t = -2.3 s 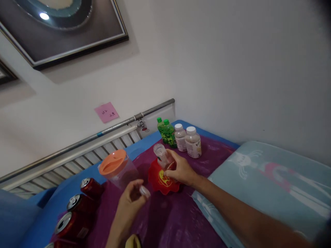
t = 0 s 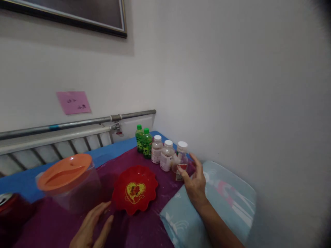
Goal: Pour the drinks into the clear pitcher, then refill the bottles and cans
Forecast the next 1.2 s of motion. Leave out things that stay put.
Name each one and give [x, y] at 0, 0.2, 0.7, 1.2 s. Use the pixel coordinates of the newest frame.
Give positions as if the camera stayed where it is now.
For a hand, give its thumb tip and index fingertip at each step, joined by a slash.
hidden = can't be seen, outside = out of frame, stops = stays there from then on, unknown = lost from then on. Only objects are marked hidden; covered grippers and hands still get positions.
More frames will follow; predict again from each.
left hand: [111, 215]/[111, 204] [110, 217]/[113, 206] outside unknown
right hand: [181, 167]/[189, 155] [163, 186]/[161, 171] [98, 191]/[94, 176] [98, 202]/[93, 186]

